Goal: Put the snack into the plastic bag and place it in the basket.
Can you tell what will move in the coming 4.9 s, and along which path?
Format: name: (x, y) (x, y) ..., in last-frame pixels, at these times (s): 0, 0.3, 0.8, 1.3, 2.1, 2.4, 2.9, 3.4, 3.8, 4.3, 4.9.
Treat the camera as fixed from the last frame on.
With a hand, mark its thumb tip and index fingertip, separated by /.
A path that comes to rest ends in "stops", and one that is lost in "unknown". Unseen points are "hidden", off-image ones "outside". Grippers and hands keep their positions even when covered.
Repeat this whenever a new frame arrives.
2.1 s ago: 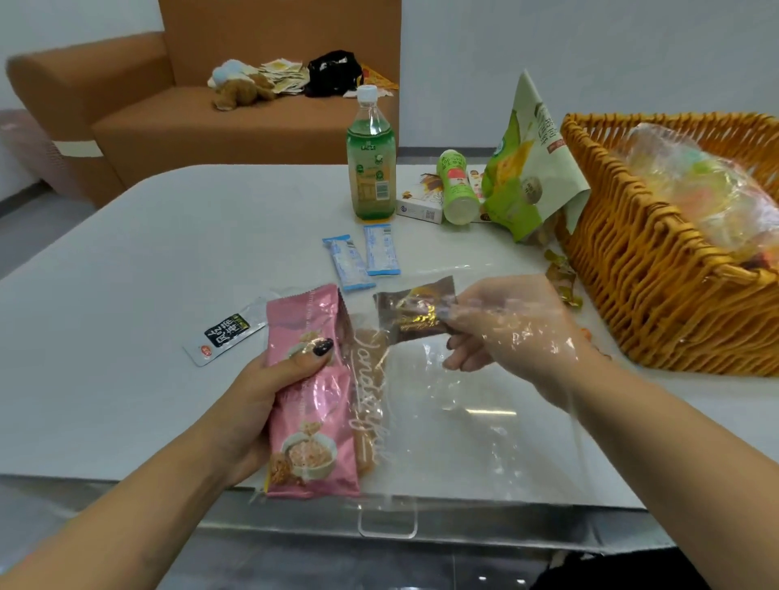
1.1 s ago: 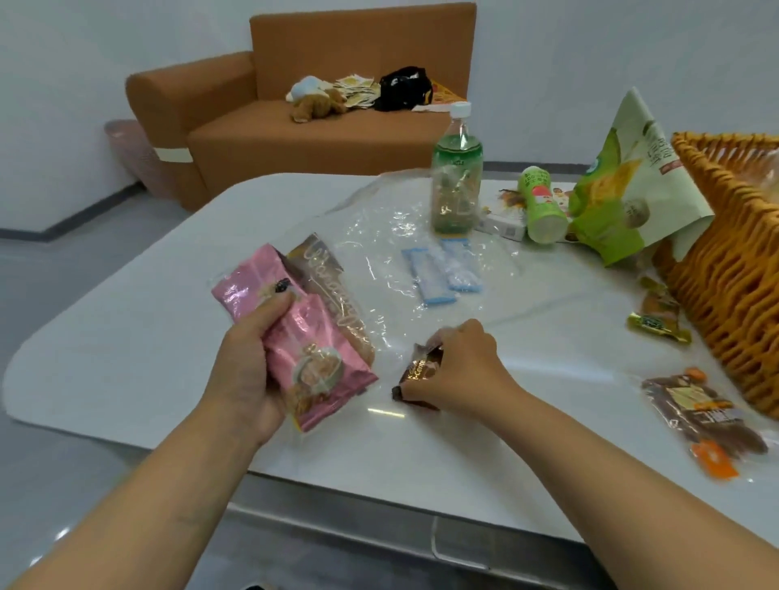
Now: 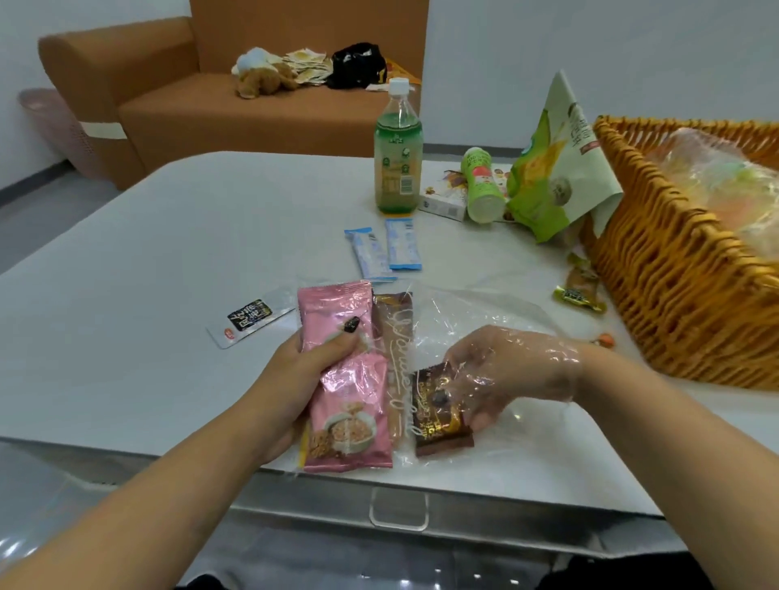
small dark brown snack packet: (439, 410) (425, 412) (424, 432) stops
white and black seaweed snack packet: (250, 317) (250, 317) (265, 329) (275, 337) (504, 413) (709, 363) (581, 395) (507, 368) (430, 400) (417, 385) (425, 393)
clear and orange packet of brown snack: (605, 342) (605, 342) (605, 342) (605, 342) (605, 342) (605, 342) (605, 342) (605, 342) (605, 342) (605, 342) (624, 385)
left hand: (361, 341)/(366, 329) (357, 333)/(358, 327) (288, 292)/(260, 267) (289, 339)/(259, 301) (450, 348)/(459, 323) (483, 394)/(492, 355) (525, 471)/(484, 343) (417, 470)/(369, 315) (403, 465)/(367, 317) (406, 463)/(370, 317) (418, 468)/(376, 320)
right hand: (448, 402)/(444, 394) (418, 398)/(438, 410) (482, 350)/(482, 357) (548, 324)/(536, 331) (519, 366)/(497, 334) (662, 356)/(649, 344) (553, 390)/(531, 374) (502, 376)/(488, 361) (443, 392)/(447, 402) (425, 382)/(435, 398) (606, 361)/(640, 349)

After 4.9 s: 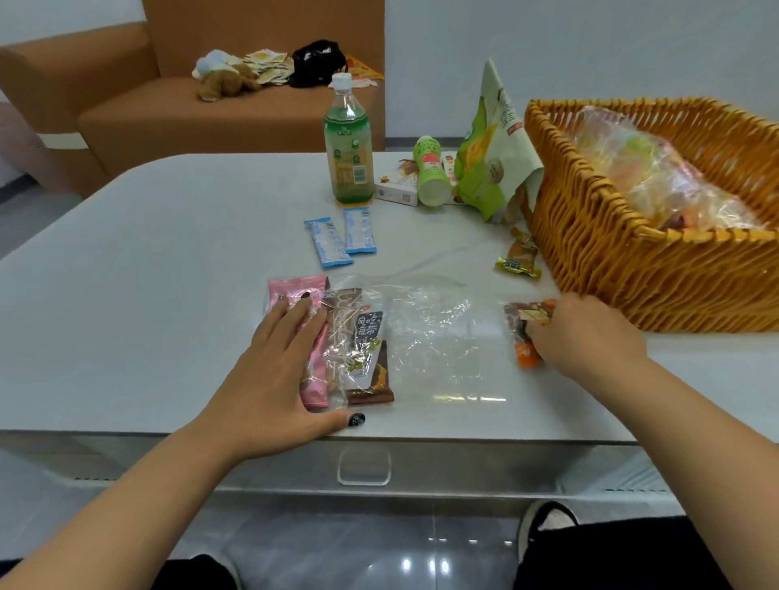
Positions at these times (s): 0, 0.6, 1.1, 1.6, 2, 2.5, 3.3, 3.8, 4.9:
clear plastic bag with pink snack packs: (369, 343) (366, 343) (365, 346) (359, 349) (366, 355) (369, 352) (363, 349) (360, 348) (351, 318)
clear and orange packet of brown snack: (531, 328) (506, 331) (433, 340) (444, 357) (438, 366) (450, 362) (410, 351) (385, 359) (348, 350)
left hand: (361, 415)/(322, 294) (350, 418)/(328, 306) (343, 419)/(324, 309) (347, 423)/(328, 308) (347, 425)/(331, 309) (346, 424)/(331, 308) (349, 421)/(331, 308) (348, 416)/(329, 309) (341, 383)/(290, 278)
right hand: (535, 318)/(566, 305) (509, 321)/(506, 324) (465, 348)/(431, 336) (470, 348)/(457, 332) (467, 371)/(443, 351) (489, 365)/(456, 347) (441, 343)/(438, 336) (402, 351)/(411, 350) (490, 275)/(506, 260)

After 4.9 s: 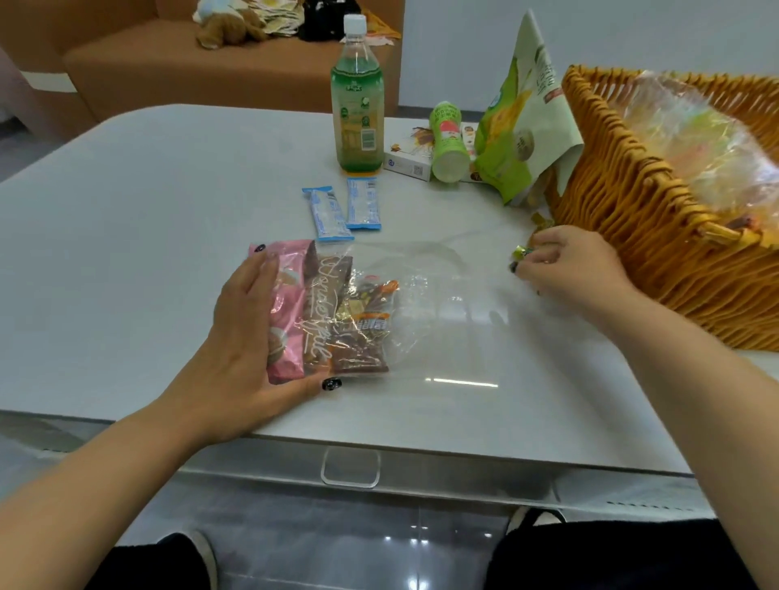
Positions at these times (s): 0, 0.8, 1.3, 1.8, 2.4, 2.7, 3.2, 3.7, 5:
clear plastic bag with pink snack packs: (347, 308) (333, 324) (329, 332) (324, 331) (312, 328) (315, 329) (323, 327) (319, 330) (257, 219)
small green and gold snack packet: (526, 249) (467, 325) (466, 331) (440, 362) (445, 332) (383, 308) (334, 308) (313, 312) hidden
left hand: (330, 382)/(278, 255) (292, 386)/(277, 290) (288, 401)/(277, 290) (283, 387)/(280, 291) (273, 390)/(277, 291) (273, 389)/(278, 292) (280, 390)/(279, 292) (297, 396)/(285, 289) (190, 174)/(237, 154)
right hand: (508, 267)/(527, 250) (479, 358)/(449, 313) (450, 324)/(484, 270) (443, 359)/(424, 348) (442, 307)/(421, 322) (413, 319)/(378, 306) (367, 313)/(376, 354) (343, 330)/(377, 356) (452, 241)/(463, 260)

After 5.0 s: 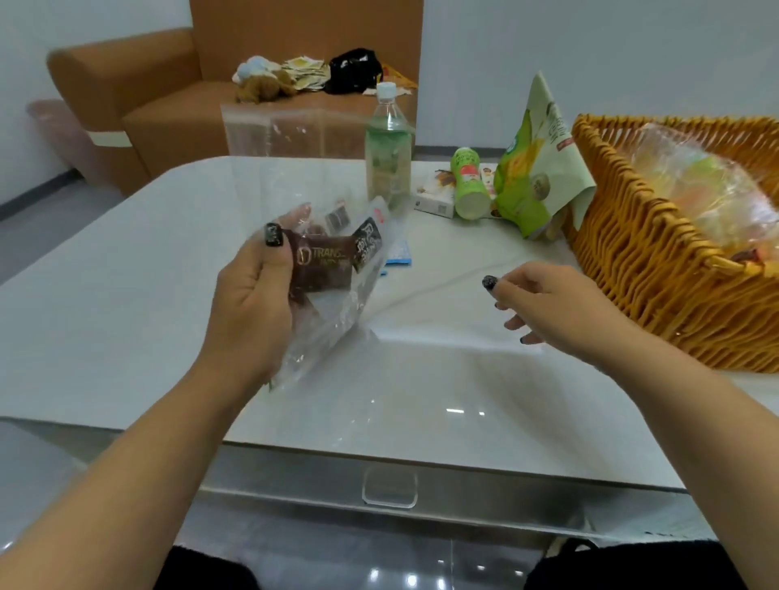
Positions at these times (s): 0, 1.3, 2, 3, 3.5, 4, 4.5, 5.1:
clear plastic bag with pink snack packs: (323, 262) (414, 341) (414, 376) (422, 383) (417, 397) (408, 413) (415, 431) (470, 440)
small dark brown snack packet: (323, 262) (387, 312) (376, 343) (394, 350) (393, 360) (388, 357) (410, 372) (438, 355)
white and black seaweed snack packet: (365, 243) (442, 314) (437, 340) (449, 353) (428, 377) (402, 395) (424, 408) (490, 378)
clear and orange packet of brown snack: hidden (398, 356) (397, 397) (406, 405) (389, 398) (377, 404) hidden hidden
left hand: (273, 228)/(309, 211) (342, 269)/(377, 238) (337, 308)/(335, 306) (379, 322)/(365, 307) (382, 329)/(369, 313) (381, 317)/(381, 301) (388, 340)/(412, 374) (411, 314)/(442, 354)
right hand: (483, 275)/(492, 291) (522, 264)/(499, 250) (521, 300)/(505, 301) (494, 204)/(483, 240) (421, 234)/(461, 282) (405, 295)/(431, 308) (430, 329)/(440, 342) (517, 299)/(526, 337)

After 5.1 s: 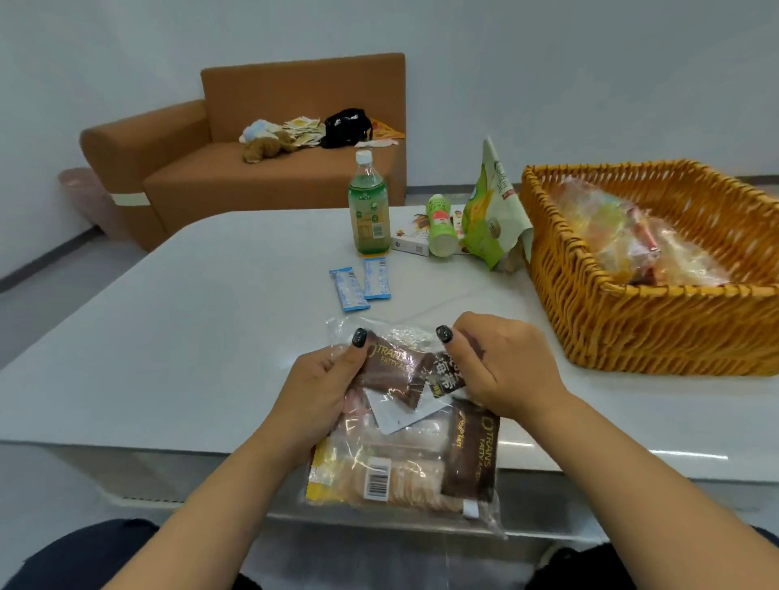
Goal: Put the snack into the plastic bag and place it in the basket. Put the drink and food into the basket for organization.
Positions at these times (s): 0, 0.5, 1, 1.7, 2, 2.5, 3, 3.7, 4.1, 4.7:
clear plastic bag with pink snack packs: (408, 426) (498, 365) (669, 226) (756, 214) (697, 231) (701, 249) (692, 223) (713, 232) stops
small dark brown snack packet: (392, 367) (542, 310) (732, 160) hidden hidden hidden hidden hidden hidden hidden
white and black seaweed snack packet: (432, 383) (586, 337) outside hidden hidden hidden hidden hidden hidden hidden
left hand: (368, 337)/(394, 367) (528, 237)/(502, 307) (685, 153)/(642, 104) (685, 264)/(647, 214) (678, 264)/(648, 214) (689, 265)/(649, 217) (676, 271)/(650, 217) (422, 369)/(399, 326) (385, 311)/(370, 278) (365, 304)/(351, 281)
right hand: (446, 322)/(466, 351) (604, 362)/(628, 326) outside/(771, 234) outside (743, 241)/(744, 230) (703, 220)/(691, 227) (694, 220)/(703, 200) (478, 358)/(471, 332) (417, 299)/(417, 282) (407, 295)/(408, 287)

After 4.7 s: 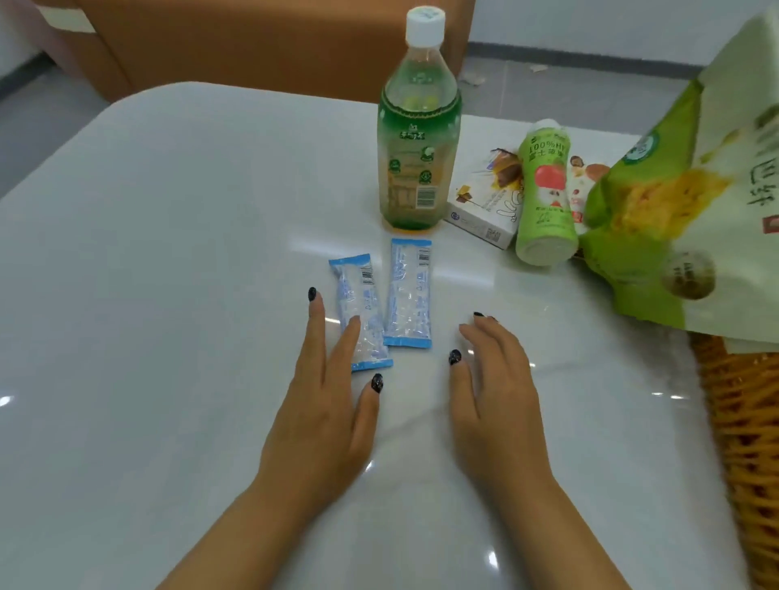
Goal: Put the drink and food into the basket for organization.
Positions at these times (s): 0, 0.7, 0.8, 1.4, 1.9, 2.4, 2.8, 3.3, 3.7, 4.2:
large green snack pouch: (694, 207) (694, 207) (694, 207) (683, 190) (744, 18) outside outside outside outside outside
left hand: (380, 378)/(361, 316) outside/(770, 23) outside (711, 186)/(706, 170) outside outside outside outside outside outside
right hand: (460, 359)/(462, 325) outside outside outside outside outside outside outside outside outside

